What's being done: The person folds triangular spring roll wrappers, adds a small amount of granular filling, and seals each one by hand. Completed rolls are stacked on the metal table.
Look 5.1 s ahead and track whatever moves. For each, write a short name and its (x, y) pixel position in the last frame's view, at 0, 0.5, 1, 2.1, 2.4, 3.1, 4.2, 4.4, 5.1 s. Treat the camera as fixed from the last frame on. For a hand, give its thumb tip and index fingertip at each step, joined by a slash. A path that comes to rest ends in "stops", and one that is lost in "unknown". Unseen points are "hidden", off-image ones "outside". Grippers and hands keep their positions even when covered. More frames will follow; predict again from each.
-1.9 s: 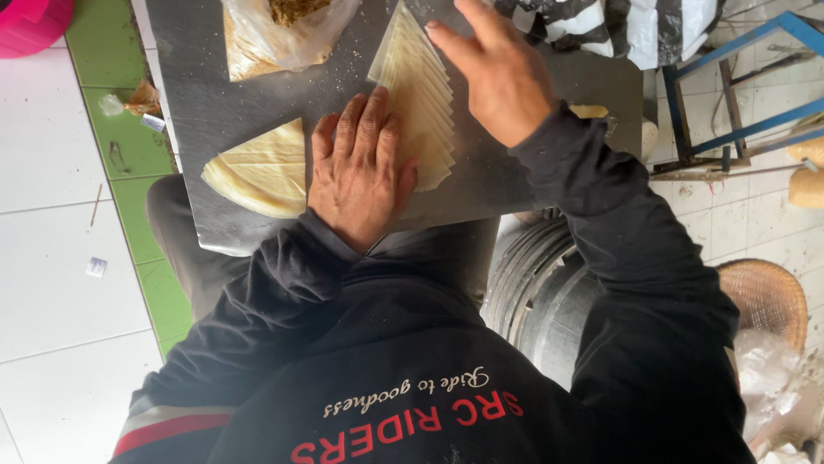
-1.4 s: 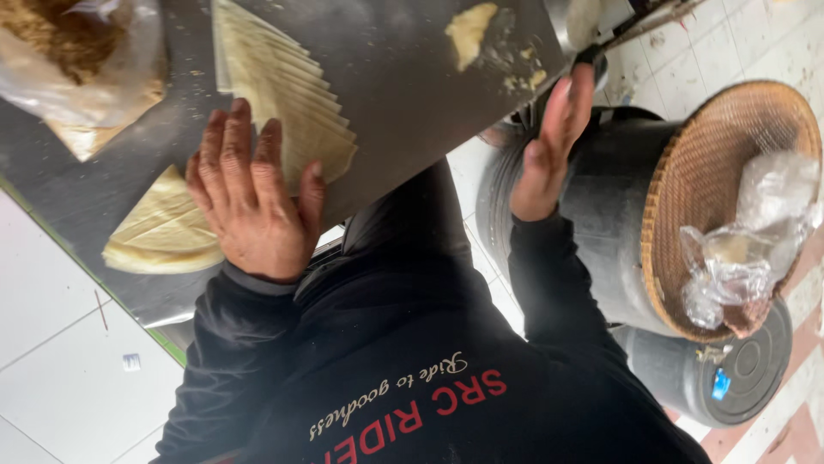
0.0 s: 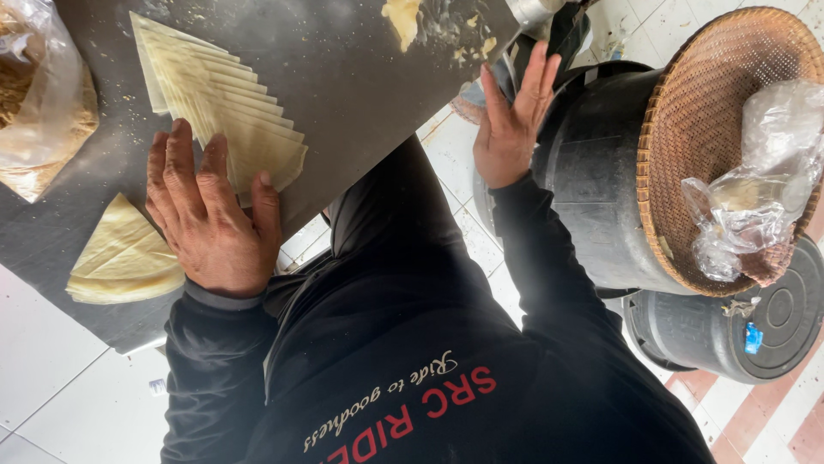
small white plastic scoop: hidden hidden hidden hidden hidden hidden (18, 61) (24, 60) (41, 56)
left hand: (256, 175)/(216, 142) (250, 174)/(219, 152) (257, 192)/(238, 167) (259, 192)/(238, 166) (258, 189)/(241, 166) (228, 243)/(208, 229) (108, 284)/(64, 279) (114, 280)/(68, 275) (115, 274)/(74, 269)
right hand: (497, 95)/(480, 66) (459, 106)/(432, 102) (308, 116)/(246, 115) (301, 93)/(285, 87) (325, 121)/(332, 106) (383, 95)/(375, 48) (41, 11)/outside outside (54, 36)/outside

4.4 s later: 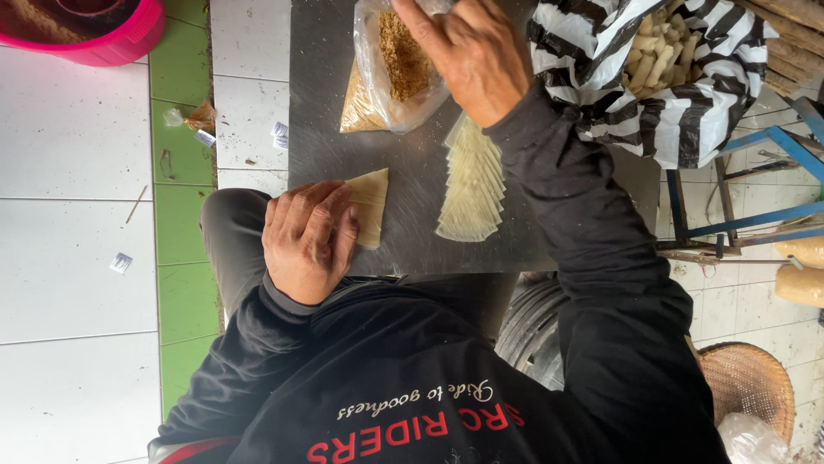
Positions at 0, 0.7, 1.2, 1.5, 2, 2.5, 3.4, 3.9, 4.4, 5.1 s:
small white plastic scoop: (413, 54) (410, 54) (461, 80) (494, 189) (490, 215) (490, 213) (508, 211) hidden hidden hidden
left hand: (352, 208)/(344, 186) (354, 204)/(348, 185) (415, 232)/(419, 212) (442, 240)/(452, 218) (450, 241)/(465, 211) (449, 242)/(466, 212) (451, 243)/(464, 220) (438, 246)/(442, 229) (440, 238)/(442, 219) (445, 235)/(444, 229)
right hand: (456, 28)/outside (427, 52)/outside (479, 91)/(493, 62) (506, 186)/(550, 131) (501, 210)/(518, 194) (507, 216)/(510, 207) (524, 208)/(538, 193) unknown

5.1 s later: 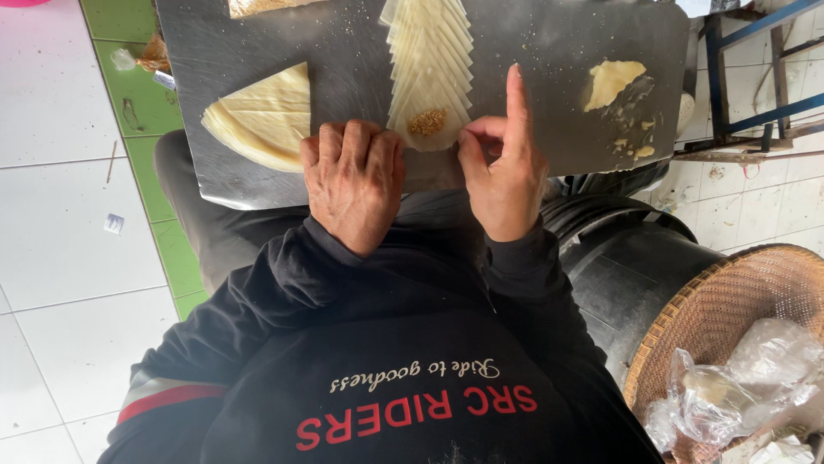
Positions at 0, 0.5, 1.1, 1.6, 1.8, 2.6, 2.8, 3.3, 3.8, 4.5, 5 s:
triangular spring roll wrapper: (427, 120) (430, 121) (432, 121) (434, 120) (436, 118) (438, 115) (436, 113) (433, 111) (429, 112) (431, 111) (433, 104)
left hand: (397, 143)/(392, 133) (400, 141)/(401, 118) (402, 142)/(402, 130) (410, 140)/(412, 129) (417, 141)/(414, 130) (417, 140)/(429, 115) (417, 143)/(425, 118) (411, 150)/(420, 119) (411, 161)/(427, 130) (423, 145)/(429, 110) (416, 104)/(424, 102)
right hand: (465, 133)/(519, 67) (455, 139)/(523, 81) (463, 144)/(510, 85) (472, 134)/(521, 83) (468, 137)/(527, 85) (466, 136)/(519, 80) (465, 134)/(528, 86) (447, 130)/(509, 78) (439, 141)/(463, 89) (448, 124)/(434, 78) (444, 107)/(437, 45)

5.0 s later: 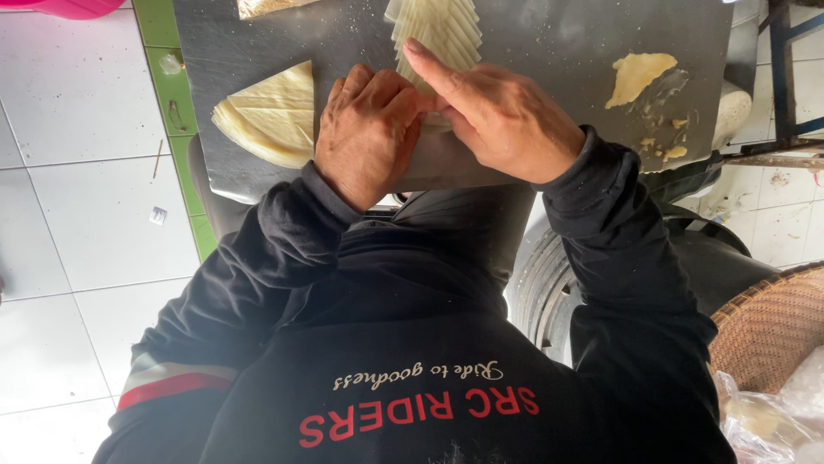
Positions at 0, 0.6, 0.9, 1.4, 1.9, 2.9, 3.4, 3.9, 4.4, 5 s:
triangular spring roll wrapper: (434, 110) (431, 110) (438, 108) (434, 99) (432, 96) (428, 93) (426, 88) (420, 83) (415, 80) (433, 25)
left hand: (415, 110)/(423, 108) (421, 103)/(422, 88) (420, 122)/(433, 86) (423, 103)/(427, 69) (428, 108)/(422, 99) (425, 96)/(420, 84) (417, 93)/(417, 77) (412, 86)/(410, 66) (416, 141)/(406, 115) (404, 142)/(400, 115)
right hand: (444, 112)/(424, 50) (442, 129)/(427, 70) (438, 116)/(432, 59) (440, 117)/(441, 65) (442, 106)/(441, 49) (446, 99)/(426, 57) (452, 90)/(419, 50) (453, 85)/(417, 44) (443, 109)/(418, 70) (481, 37)/outside

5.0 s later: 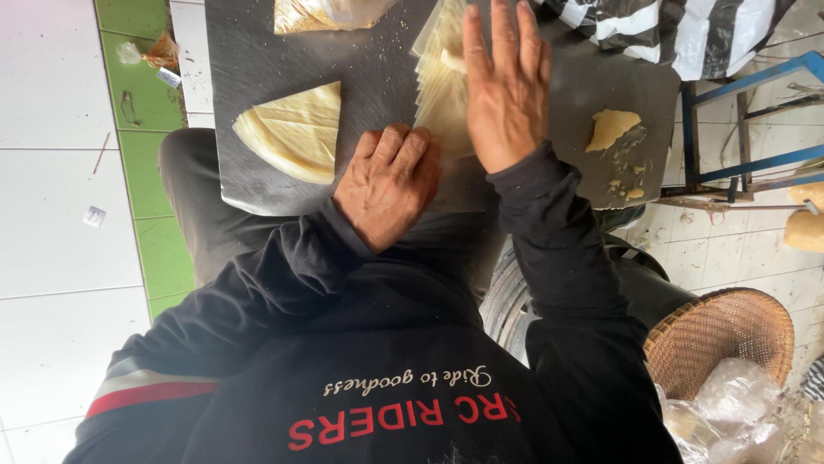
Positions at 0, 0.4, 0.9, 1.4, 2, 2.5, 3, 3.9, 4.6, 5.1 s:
small white plastic scoop: hidden hidden outside outside outside outside outside (458, 133) (460, 138) (502, 132)
left hand: (433, 166)/(435, 142) (433, 172)/(434, 144) (430, 177)/(430, 148) (425, 182)/(430, 150) (429, 178)/(426, 149) (427, 180)/(427, 155) (425, 176)/(430, 148) (422, 164)/(427, 144) (423, 167)/(429, 143) (425, 172)/(426, 155)
right hand: (493, 77)/(477, 10) (475, 74)/(480, 16) outside outside outside outside outside (477, 135)/(471, 118) (481, 152)/(473, 133) (520, 142)/(524, 128)

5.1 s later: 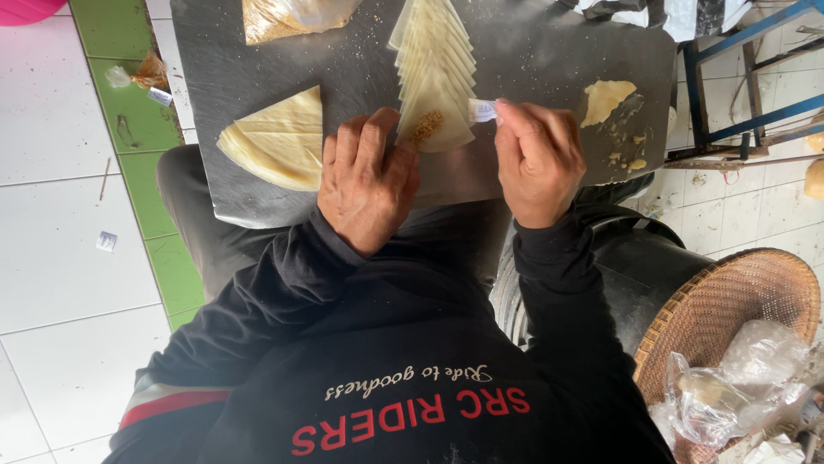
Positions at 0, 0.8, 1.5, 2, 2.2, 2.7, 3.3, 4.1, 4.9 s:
small white plastic scoop: (482, 111) (509, 118) (514, 114) (512, 110) (517, 103) hidden hidden hidden hidden
left hand: (409, 161)/(407, 143) (429, 146)/(443, 120) (413, 162)/(430, 133) (427, 164)/(446, 137) (421, 164)/(442, 132) (417, 162)/(425, 134) (409, 154)/(412, 135) (415, 147)/(415, 136) (429, 147)/(436, 118)
right hand: (503, 119)/(505, 104) (524, 124)/(535, 113) (526, 122)/(539, 112) (525, 121)/(537, 109) (526, 113)/(538, 103) outside (485, 32)/(493, 13) (472, 148)/(523, 100) (454, 151)/(485, 104)

